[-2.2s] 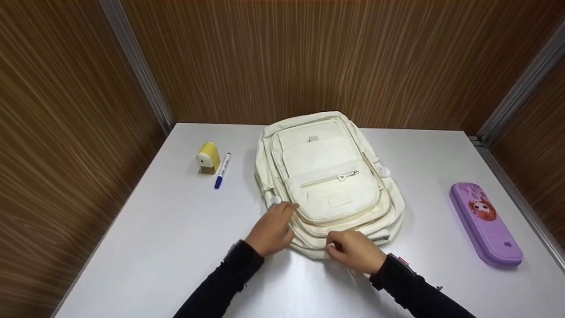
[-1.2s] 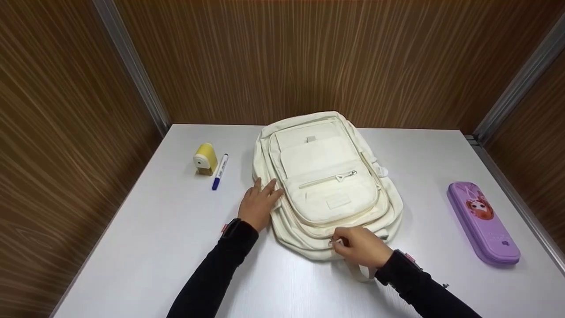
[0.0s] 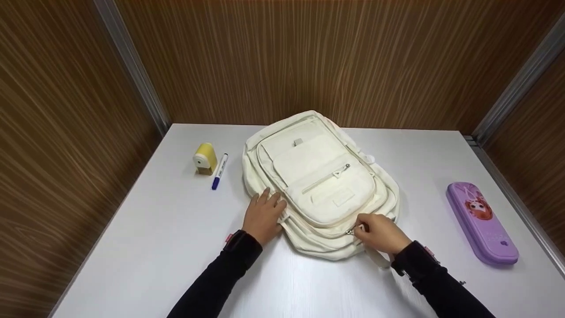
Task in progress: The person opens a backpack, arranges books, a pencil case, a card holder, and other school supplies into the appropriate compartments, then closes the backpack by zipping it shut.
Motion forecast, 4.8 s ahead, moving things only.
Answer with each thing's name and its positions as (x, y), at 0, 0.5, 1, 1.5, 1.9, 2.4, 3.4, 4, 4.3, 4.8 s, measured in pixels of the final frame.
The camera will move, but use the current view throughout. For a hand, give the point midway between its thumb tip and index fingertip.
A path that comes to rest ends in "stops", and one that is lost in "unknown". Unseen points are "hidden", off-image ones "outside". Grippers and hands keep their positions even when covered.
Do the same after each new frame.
left hand: (286, 212) (298, 218) (307, 226) (309, 223) (315, 222) (319, 220) (304, 220) (304, 221) (318, 226) (323, 229)
right hand: (361, 229) (372, 219) (382, 212) (389, 224) (380, 230) (360, 230) (319, 226) (313, 215) (358, 188) (368, 189)

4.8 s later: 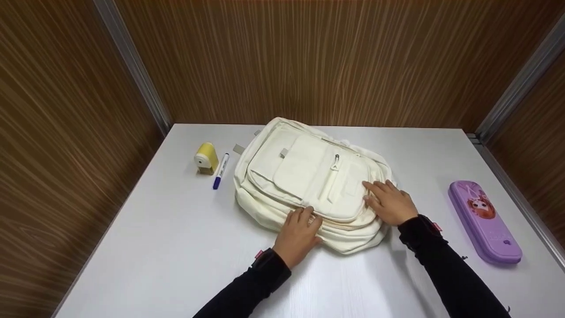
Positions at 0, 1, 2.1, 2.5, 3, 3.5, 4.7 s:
purple pencil case: (485, 222) (485, 222) (485, 222) (485, 222) (485, 222) (485, 222) (468, 219)
left hand: (324, 228) (290, 207) (319, 226) (298, 215) (305, 214) (319, 218) (318, 187)
right hand: (370, 188) (355, 208) (370, 198) (360, 207) (379, 201) (453, 202) (477, 223)

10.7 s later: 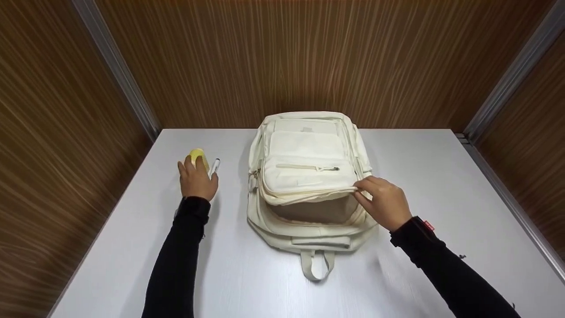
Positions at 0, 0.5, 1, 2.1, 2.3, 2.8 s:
left hand: (212, 164) (203, 168) (201, 169) stops

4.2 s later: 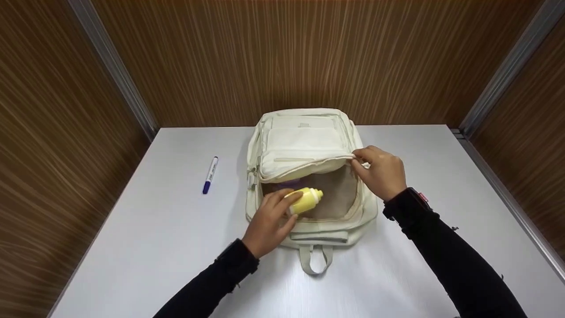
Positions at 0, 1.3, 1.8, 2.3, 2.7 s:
yellow pencil sharpener: (303, 201) (325, 179) hidden hidden hidden
left hand: (303, 201) (327, 172) (326, 179) (322, 177) unknown

